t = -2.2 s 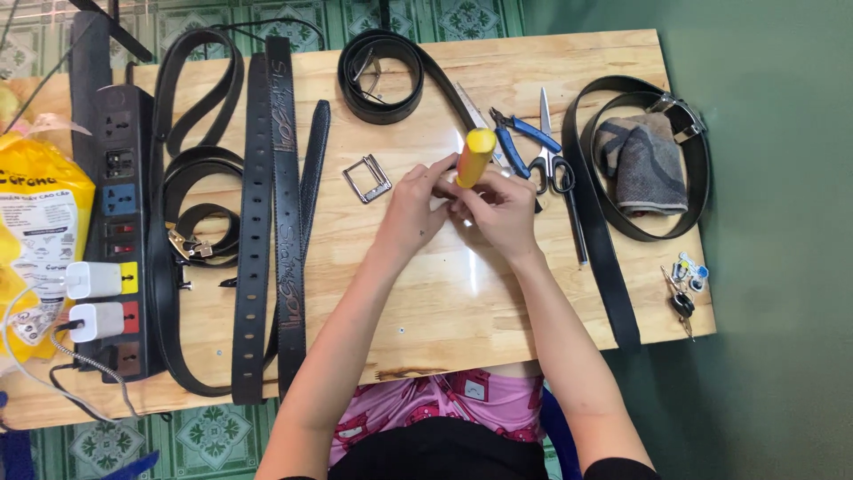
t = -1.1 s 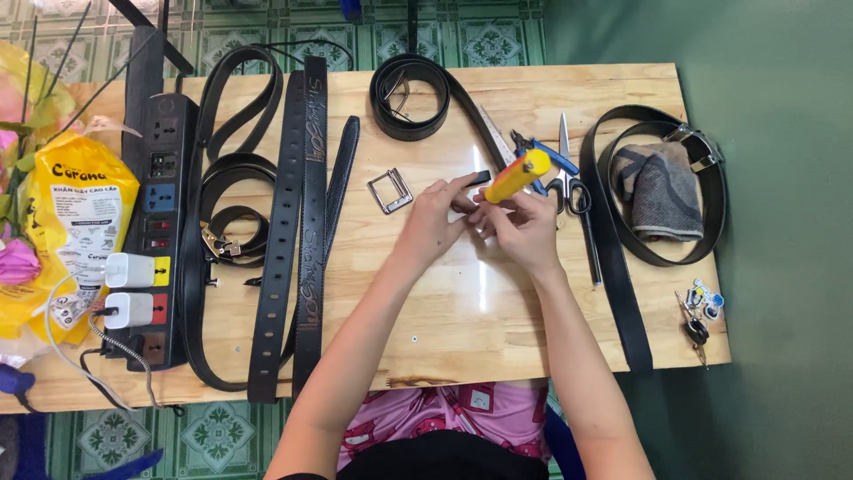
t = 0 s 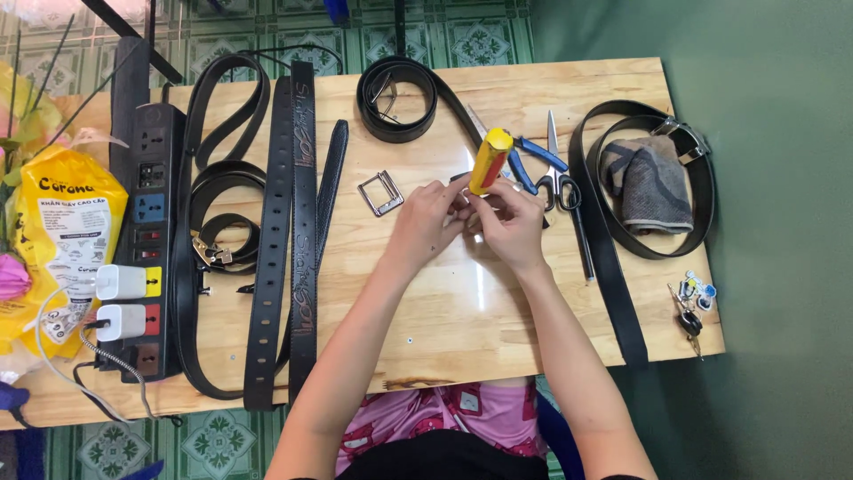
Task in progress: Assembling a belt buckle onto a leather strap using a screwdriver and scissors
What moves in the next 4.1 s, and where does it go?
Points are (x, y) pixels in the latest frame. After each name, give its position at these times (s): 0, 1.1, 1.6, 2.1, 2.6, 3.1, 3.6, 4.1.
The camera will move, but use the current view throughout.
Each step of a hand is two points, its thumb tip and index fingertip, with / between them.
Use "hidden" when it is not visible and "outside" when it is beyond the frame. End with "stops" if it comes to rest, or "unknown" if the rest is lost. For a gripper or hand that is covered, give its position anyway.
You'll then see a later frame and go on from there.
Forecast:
yellow and red screwdriver: (485, 171) (493, 177) (492, 174) (491, 182) (558, 165) (559, 170) stops
left hand: (464, 222)/(471, 177) (465, 220)/(470, 175) (461, 220)/(467, 174) (462, 218)/(470, 177) (473, 211)/(453, 157) (468, 203)/(451, 159) (471, 204)/(462, 171) (479, 216)/(463, 167)
right hand: (472, 191)/(476, 191) (472, 194)/(472, 190) (476, 189)/(482, 193) (468, 195)/(480, 194) (516, 174)/(513, 178) (511, 173)/(513, 179) (510, 173)/(519, 185) (514, 169)/(526, 187)

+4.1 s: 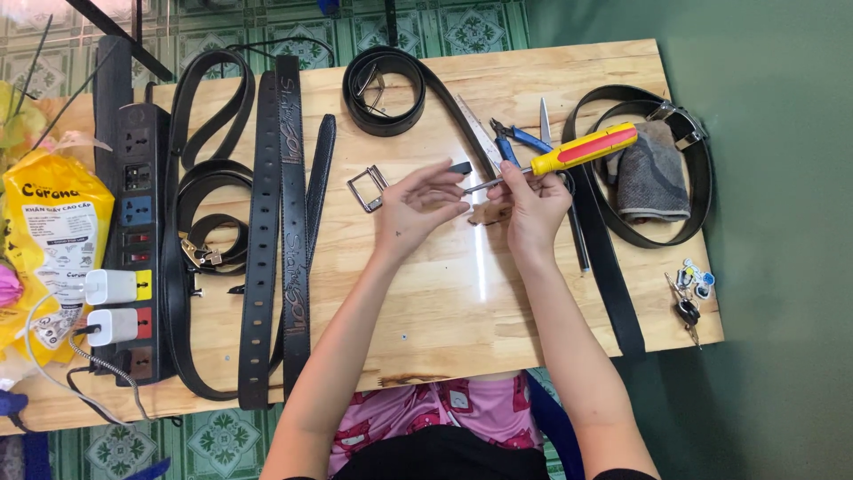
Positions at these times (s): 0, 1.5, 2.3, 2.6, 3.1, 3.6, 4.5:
yellow and red screwdriver: (552, 161) (574, 173) (476, 184) (472, 187) (467, 183) stops
left hand: (467, 209)/(450, 160) (448, 184)/(449, 172) (457, 190)/(460, 181) (457, 194)/(457, 183) (456, 191)/(455, 183) (458, 194)/(457, 189) (453, 191)/(452, 181)
right hand: (502, 160)/(515, 178) (543, 164)/(540, 171) (454, 188)/(466, 197) stops

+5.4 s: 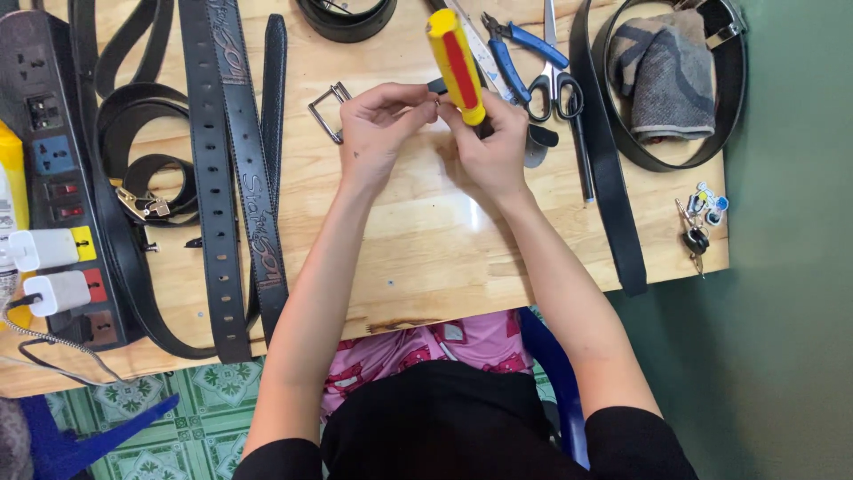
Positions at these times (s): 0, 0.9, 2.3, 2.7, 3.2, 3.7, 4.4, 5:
left hand: (435, 111)/(427, 94) (450, 126)/(439, 109) (432, 110)/(417, 75) (432, 106)/(422, 79) (432, 104)/(435, 96) (433, 111)/(431, 98) (432, 109)/(428, 88) (415, 94)/(417, 73)

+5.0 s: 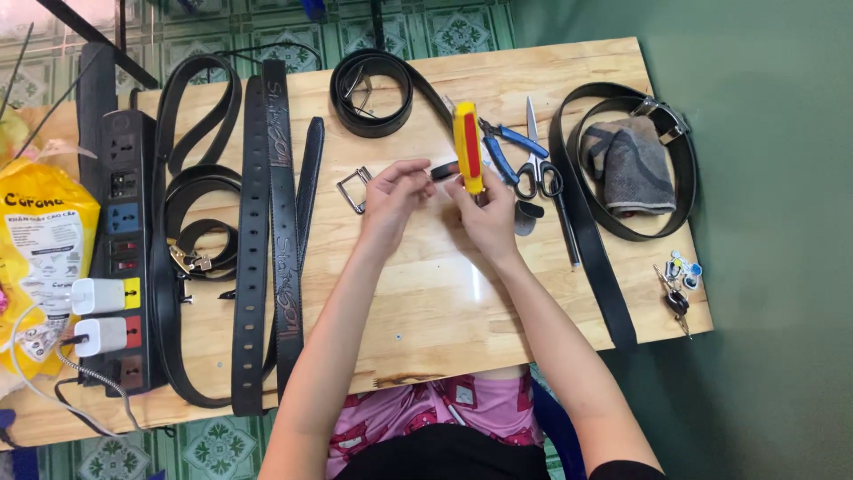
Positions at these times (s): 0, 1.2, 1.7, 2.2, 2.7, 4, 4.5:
yellow and red screwdriver: (471, 165) (442, 182) (444, 184) (441, 182) (444, 183) (443, 181) (432, 191)
square silver belt buckle: (355, 189) (355, 189) (355, 189) (355, 189) (355, 189) (380, 180) (392, 182)
left hand: (427, 177)/(429, 162) (529, 185)/(554, 154) (567, 380)/(583, 366) unknown
right hand: (449, 183)/(452, 173) (445, 196)/(455, 163) (437, 195)/(446, 168) (436, 195)/(444, 167) (435, 196)/(442, 166) (434, 198)/(441, 159) (420, 213)/(424, 177)

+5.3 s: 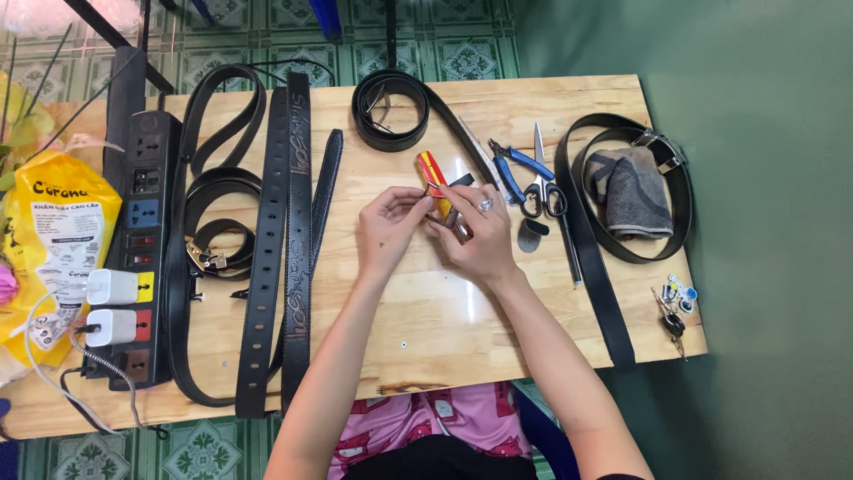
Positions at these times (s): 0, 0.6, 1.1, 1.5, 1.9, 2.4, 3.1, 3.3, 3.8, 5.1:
square silver belt buckle: (435, 204) (436, 202) (417, 230) stops
black leather strap with embossed lettering: (300, 237) (300, 237) (300, 237) (300, 237) (300, 237) (300, 237) (299, 260) (303, 259) (388, 248) (426, 254)
left hand: (430, 201)/(422, 190) (422, 197)/(414, 185) (380, 193)/(387, 184) (385, 198)/(395, 191) (371, 205)/(366, 178) (335, 197)/(336, 180) (304, 187)/(310, 175) (302, 184)/(277, 157) (396, 216)/(391, 187) (413, 268)/(428, 244)
right hand: (428, 221)/(440, 187) (429, 221)/(443, 182) (432, 228)/(444, 203) (489, 195)/(490, 192) (463, 199)/(462, 199) (462, 202)/(458, 202) (474, 204)/(466, 208) (471, 203)/(466, 208) (458, 218)/(451, 211) (540, 175)/(570, 148)

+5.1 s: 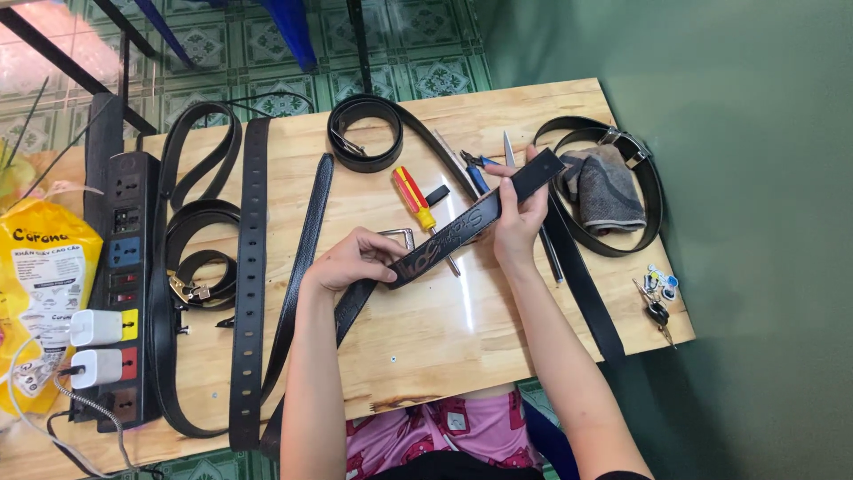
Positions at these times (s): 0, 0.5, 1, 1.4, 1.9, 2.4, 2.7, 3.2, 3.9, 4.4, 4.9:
black leather strap with embossed lettering: (407, 267) (402, 265) (403, 268) (413, 305) (386, 314) (372, 308) (369, 309) (364, 309) (361, 310) (357, 314) (358, 317)
black-handled scissors: (510, 160) (510, 160) (510, 160) (510, 160) (510, 160) (510, 160) (510, 160) (502, 184) (483, 165) (425, 197) (416, 209)
left hand: (394, 282)/(407, 257) (393, 275)/(407, 252) (396, 284)/(410, 263) (392, 336)/(406, 313) (431, 240)/(431, 206) (396, 218)/(404, 200) (396, 215)/(404, 200) (389, 212)/(393, 199) (386, 212)/(390, 194) (368, 206)/(391, 194) (368, 220)/(401, 215)
right hand: (508, 180)/(533, 151) (507, 180)/(521, 154) (505, 182)/(514, 158) (479, 192)/(456, 184) (424, 226)/(427, 212) (458, 196)/(447, 196) (497, 195)/(495, 186) (505, 208)/(516, 194) (486, 187)/(502, 168) (416, 234)/(425, 199) (426, 230)/(433, 221)

